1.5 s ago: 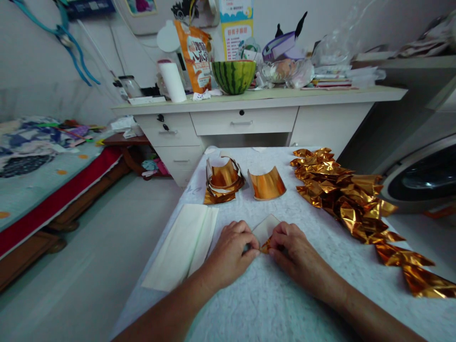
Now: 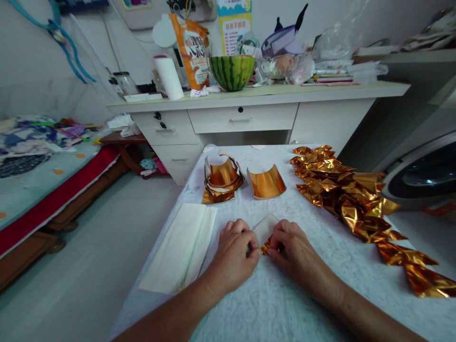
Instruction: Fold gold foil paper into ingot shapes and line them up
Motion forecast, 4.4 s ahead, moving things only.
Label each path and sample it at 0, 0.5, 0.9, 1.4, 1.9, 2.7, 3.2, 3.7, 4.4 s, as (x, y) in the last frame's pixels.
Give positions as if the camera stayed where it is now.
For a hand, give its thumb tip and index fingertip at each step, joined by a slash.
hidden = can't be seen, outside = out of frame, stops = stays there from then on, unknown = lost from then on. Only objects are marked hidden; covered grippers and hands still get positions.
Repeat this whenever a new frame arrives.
gold foil paper being folded: (264, 234) (265, 234) (264, 234) (263, 234) (264, 238) (267, 239) (271, 234) (271, 236) (276, 223)
left hand: (254, 250)/(256, 253) (251, 251)/(256, 252) (250, 252)/(257, 249) (252, 251)/(257, 251) (251, 251)/(258, 250) (251, 252)/(258, 249) (259, 253)/(257, 245) (258, 251)/(258, 237) (256, 237)/(241, 206)
right hand: (274, 249)/(274, 255) (272, 247)/(273, 254) (273, 246)/(268, 250) (265, 248)/(267, 250) (272, 249)/(260, 238) (284, 250)/(259, 229) (286, 224)/(285, 218) (284, 230)/(281, 223) (286, 225)/(288, 224)

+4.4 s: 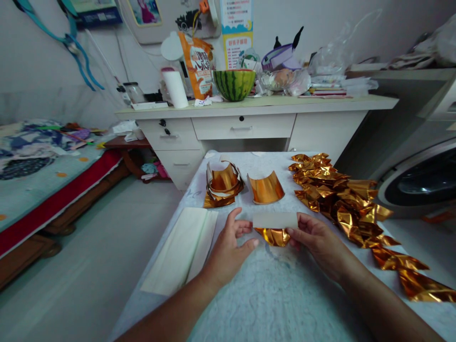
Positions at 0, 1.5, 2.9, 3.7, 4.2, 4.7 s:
gold foil paper being folded: (274, 227) (261, 234) (259, 240) stops
left hand: (256, 241)/(242, 211) (253, 241)/(256, 221) (251, 247)/(263, 233) (251, 251)/(256, 255) (256, 257)/(257, 254) (254, 253)/(256, 256)
right hand: (284, 229)/(286, 228) (283, 254)/(273, 221) (265, 262)/(264, 268) (266, 253)/(265, 258) stops

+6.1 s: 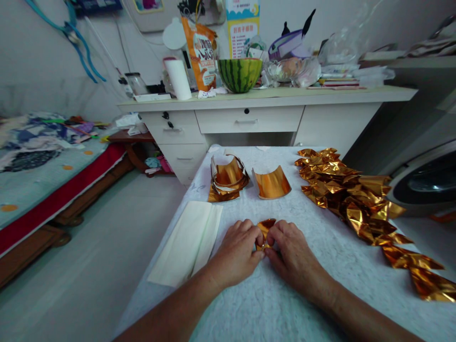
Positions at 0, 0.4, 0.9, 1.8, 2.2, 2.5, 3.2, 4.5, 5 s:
left hand: (260, 251)/(261, 248) (260, 251)/(262, 248) (258, 252)/(261, 249) (255, 245)/(263, 246) (258, 245)/(264, 246) (256, 243)/(259, 243) (253, 228)/(263, 229) (257, 236)/(265, 238) (261, 256)/(268, 247)
right hand: (272, 248)/(268, 248) (275, 248)/(264, 236) (287, 247)/(270, 220) (284, 231)/(277, 230) (287, 235)/(282, 237) (285, 232)/(285, 236) (282, 235)/(279, 239) (287, 257)/(273, 251) (281, 266)/(268, 250)

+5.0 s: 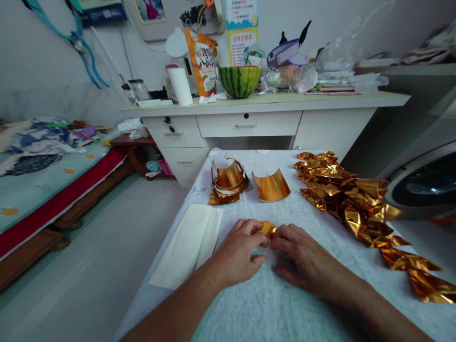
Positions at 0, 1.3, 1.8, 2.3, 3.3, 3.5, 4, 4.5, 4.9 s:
left hand: (261, 259)/(268, 249) (266, 256)/(271, 257) (265, 248)/(268, 251) (264, 247)/(267, 251) (264, 251)/(266, 250) (265, 251)/(266, 249) (264, 250)/(266, 248) (262, 249)/(266, 246) (258, 250)/(266, 244)
right hand: (281, 269)/(268, 252) (277, 251)/(276, 257) (282, 249)/(275, 243) (279, 247)/(273, 241) (277, 247)/(271, 242) (277, 246)/(271, 242) (274, 243)/(265, 231) (283, 248)/(261, 222) (292, 260)/(271, 236)

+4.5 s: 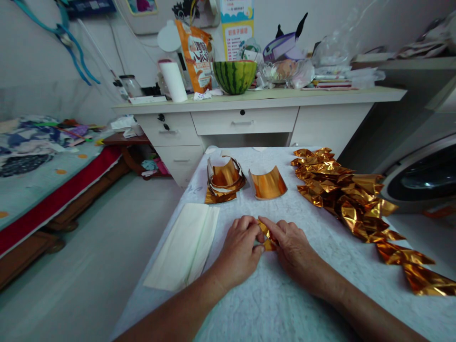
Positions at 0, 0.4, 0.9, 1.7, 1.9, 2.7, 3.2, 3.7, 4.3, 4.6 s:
left hand: (259, 247)/(263, 244) (255, 248)/(263, 242) (246, 244)/(258, 238) (250, 233)/(256, 233) (249, 234)/(255, 232) (253, 238)/(261, 237) (257, 238)/(261, 238) (257, 238)/(260, 242) (259, 236)/(256, 240) (259, 234)/(255, 239)
right hand: (280, 246)/(258, 220) (289, 257)/(268, 233) (274, 250)/(268, 252) (274, 249)/(266, 249) (273, 248)/(269, 250) (278, 243)/(277, 248) (278, 241)/(276, 245) (276, 239)/(275, 246) (278, 233)/(277, 242) (278, 233)/(278, 241)

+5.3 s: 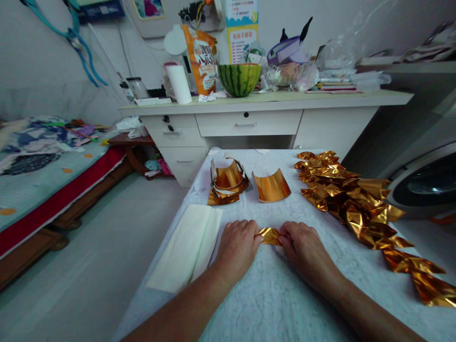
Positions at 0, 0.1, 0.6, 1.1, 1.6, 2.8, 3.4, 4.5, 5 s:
left hand: (260, 238)/(257, 239) (259, 238)/(257, 236) (260, 241)/(258, 243) (262, 240)/(258, 243) (262, 248)/(258, 245) (260, 242)/(272, 235) (259, 242)/(272, 236) (255, 245)/(271, 237) (254, 245)/(267, 238)
right hand: (282, 237)/(280, 241) (282, 236)/(280, 238) (283, 235)/(278, 241) (271, 240)/(277, 239) (273, 238)/(276, 239) (284, 237)/(282, 225) (295, 236)/(286, 217) (267, 244)/(271, 243) (270, 244)/(272, 239)

